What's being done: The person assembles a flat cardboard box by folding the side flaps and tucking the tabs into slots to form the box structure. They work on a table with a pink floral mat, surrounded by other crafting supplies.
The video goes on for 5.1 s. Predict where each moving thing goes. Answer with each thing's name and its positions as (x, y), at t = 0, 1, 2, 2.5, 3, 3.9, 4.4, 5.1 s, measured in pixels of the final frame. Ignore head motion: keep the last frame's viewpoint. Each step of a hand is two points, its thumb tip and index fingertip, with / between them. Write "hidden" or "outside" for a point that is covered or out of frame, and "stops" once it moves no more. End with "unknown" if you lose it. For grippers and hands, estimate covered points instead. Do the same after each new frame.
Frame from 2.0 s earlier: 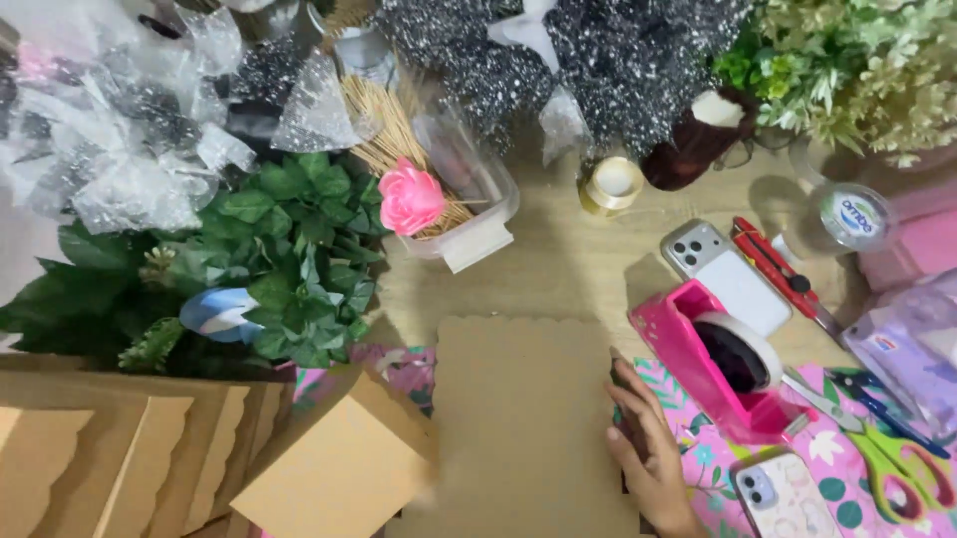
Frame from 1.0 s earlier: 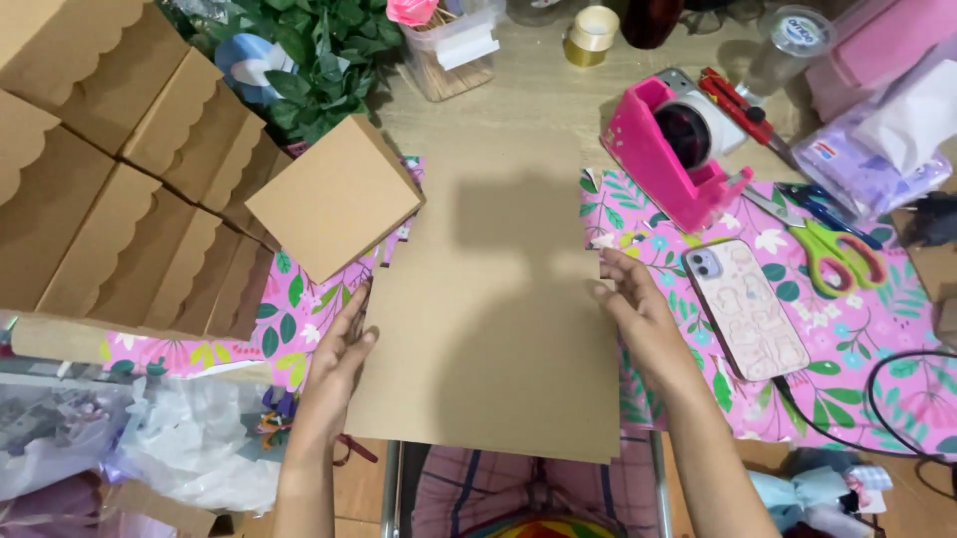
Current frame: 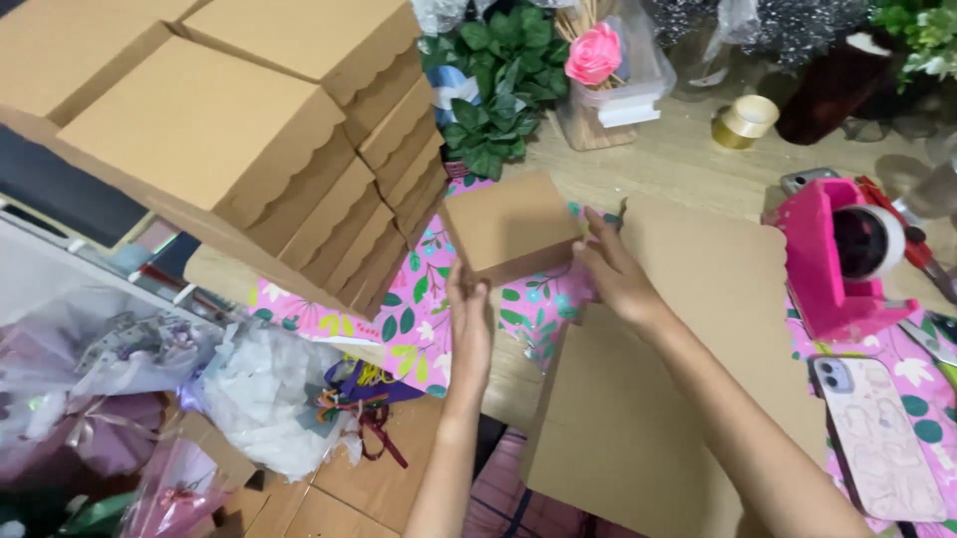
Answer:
small assembled brown cardboard box: (511, 227) (480, 216) (489, 225) stops
flat die-cut cardboard box blank: (688, 366) (688, 366) (688, 366) (688, 366) (678, 354) (682, 350) (675, 353) (673, 351)
left hand: (484, 286)/(455, 257) (464, 283)/(428, 245) outside/(680, 480) outside/(672, 471) (640, 481)/(633, 473) (626, 390)/(613, 386) (618, 388)/(621, 341) (676, 448)/(703, 402)
right hand: (579, 249)/(586, 215) (511, 274)/(511, 220) outside/(723, 514) outside/(720, 511) (765, 530)/(738, 506) (689, 405)/(713, 367) (640, 396)/(662, 353) (730, 410)/(745, 365)

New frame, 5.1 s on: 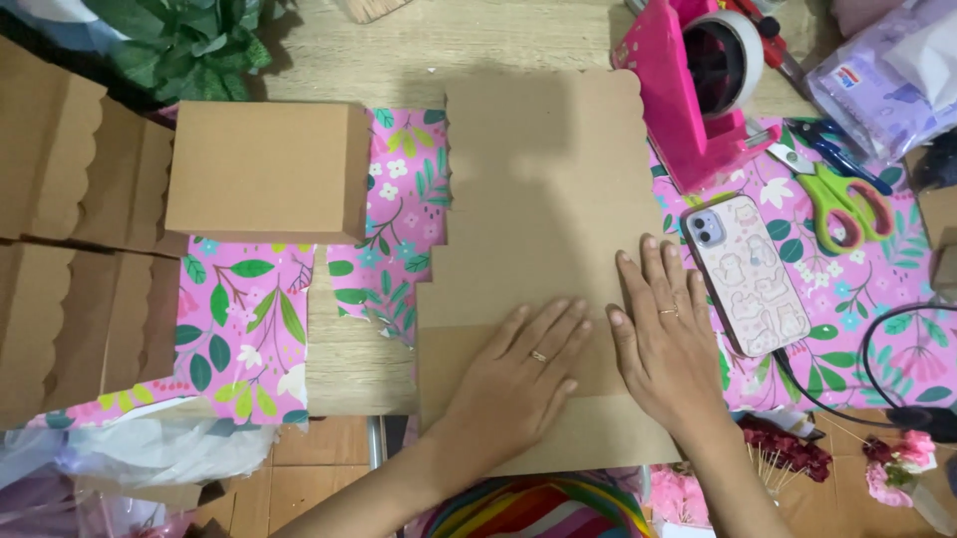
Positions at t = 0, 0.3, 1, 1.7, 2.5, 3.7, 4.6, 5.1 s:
flat die-cut cardboard box blank: (550, 254) (550, 253) (547, 263) (552, 291) (594, 272) (551, 232) (555, 234) (543, 233)
left hand: (572, 378)/(589, 319) (494, 360)/(493, 297) (493, 399)/(464, 321) (445, 446)/(459, 394) (436, 274)/(408, 310) (438, 208)/(423, 216) (429, 208)/(421, 209) (428, 208)/(419, 211)
right hand: (618, 313)/(624, 253) (611, 318)/(621, 255) (607, 386)/(629, 311) (689, 432)/(673, 406) (755, 275)/(770, 231) (566, 228)/(577, 180) (528, 239)/(544, 191) (626, 226)/(643, 188)

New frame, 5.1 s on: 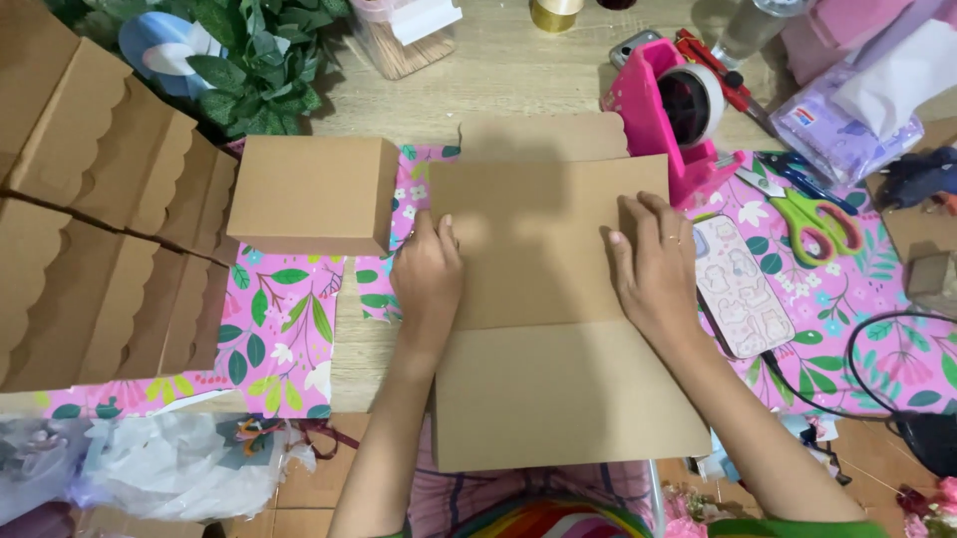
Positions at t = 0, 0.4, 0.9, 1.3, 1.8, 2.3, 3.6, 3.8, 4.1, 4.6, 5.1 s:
flat die-cut cardboard box blank: (546, 244) (554, 274) (586, 272) (574, 210) (558, 220) (542, 232) (526, 228) stops
left hand: (446, 221)/(437, 226) (463, 326)/(462, 286) (436, 279)/(447, 240) (450, 251)/(465, 209) (462, 250)/(461, 273) (463, 279)/(451, 292) (458, 286)/(441, 247) (461, 287)/(440, 248) (461, 287)/(440, 246) (460, 285)/(444, 249) (470, 316)/(438, 260)
right hand: (617, 231)/(630, 199) (680, 318)/(693, 293) (702, 410)/(695, 343) (685, 253)/(688, 233) (639, 257)/(669, 241) (632, 279)/(689, 211) (515, 274)/(516, 229) (559, 267)/(561, 219) (581, 263)/(584, 216) (472, 282)/(457, 238) (554, 276)/(551, 228)

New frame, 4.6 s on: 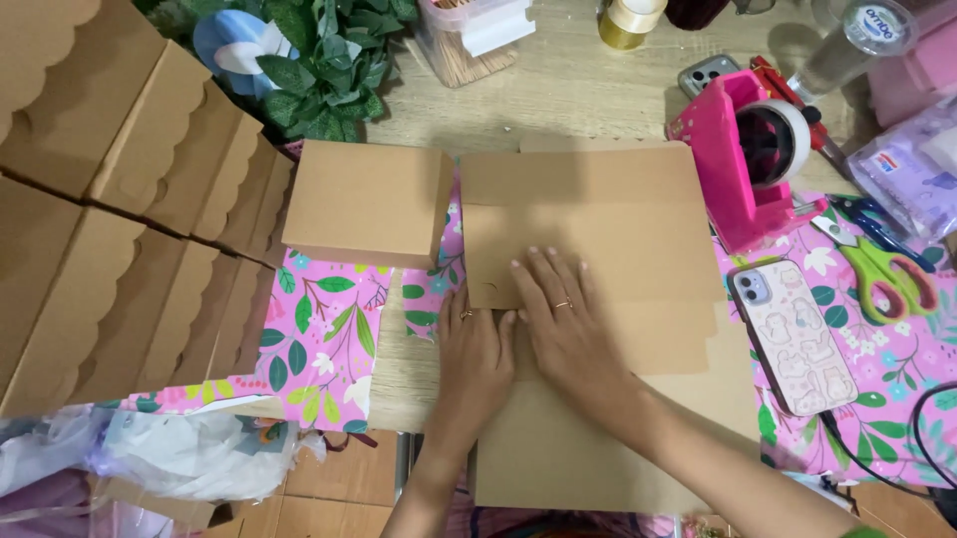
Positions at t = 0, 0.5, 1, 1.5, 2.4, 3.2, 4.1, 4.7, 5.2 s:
flat die-cut cardboard box blank: (586, 262) (590, 271) (605, 281) (625, 254) (616, 235) (580, 232) (588, 206) stops
left hand: (511, 314)/(495, 274) (523, 351)/(491, 287) (527, 360)/(524, 334) (511, 287)/(518, 265) (536, 316)/(525, 310) (532, 298)/(500, 284) (533, 288)/(514, 259) (553, 296)/(516, 268) (545, 330)/(498, 276)
right hand: (525, 313)/(514, 267) (616, 318)/(617, 267) (743, 348)/(742, 321) (711, 343)/(734, 306) (689, 310)/(693, 294) (656, 293)/(688, 277) (534, 247)/(525, 206) (621, 242)/(637, 193) (609, 251)/(624, 201)

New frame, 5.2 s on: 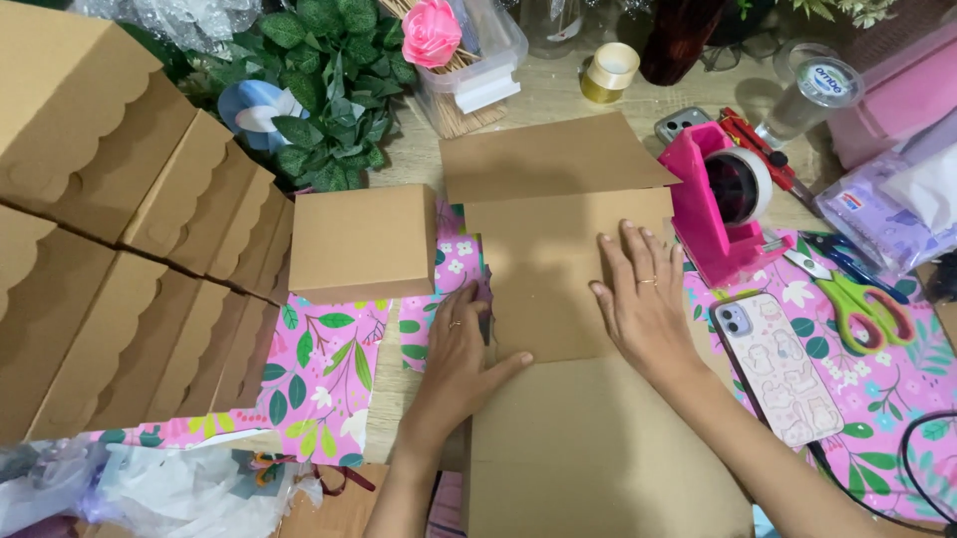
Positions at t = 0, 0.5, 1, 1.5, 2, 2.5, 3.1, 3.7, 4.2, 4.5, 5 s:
flat die-cut cardboard box blank: (565, 244) (567, 247) (599, 265) (661, 332) (672, 515) outside (536, 503) (527, 450) (503, 429) (510, 419) (517, 415)
left hand: (531, 360)/(487, 310) (533, 361)/(494, 323) (540, 366)/(528, 356) (577, 409)/(644, 407) outside outside outside outside/(657, 509) outside/(656, 487) outside/(644, 481) outside/(644, 480)
right hand: (590, 285)/(602, 238) (522, 325)/(522, 271) (732, 298)/(757, 257) (823, 362)/(828, 306) outside/(877, 510) outside outside (709, 520)/(714, 505) (629, 409)/(633, 347) (610, 403)/(626, 327) (656, 384)/(665, 328)

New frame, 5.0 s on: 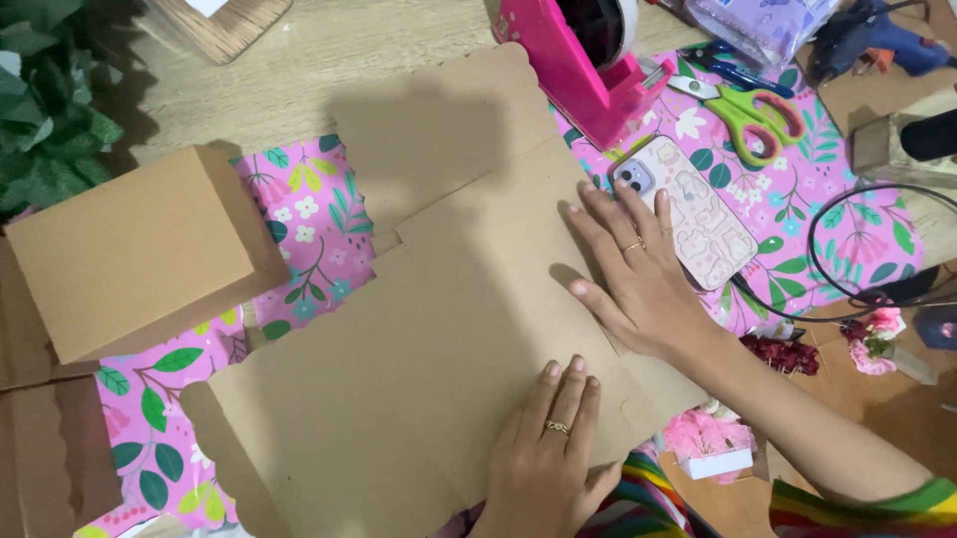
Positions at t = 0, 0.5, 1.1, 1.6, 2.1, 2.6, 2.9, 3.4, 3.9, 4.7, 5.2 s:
flat die-cut cardboard box blank: (441, 374) (443, 366) (442, 378) (436, 350) (438, 339) (435, 334) (441, 337) (471, 398) (489, 392) (450, 375) (430, 361)
left hand: (617, 451)/(593, 383) (623, 459)/(595, 385) (613, 474)/(584, 393) (593, 413)/(540, 380) (510, 346)/(474, 315) (476, 366)/(448, 299) (477, 368)/(479, 312) (544, 458)/(517, 391) (561, 459)/(552, 392) (549, 414)/(506, 347) (551, 405)/(503, 344)
right hand: (576, 283)/(568, 215) (651, 372)/(621, 347) (644, 384)/(603, 367) (623, 314)/(599, 311) (549, 279)/(527, 242) (471, 316)/(471, 237) (497, 250)/(514, 171) (600, 266)/(595, 197) (628, 263)/(634, 231) (618, 303)/(573, 267) (569, 264)/(540, 215)

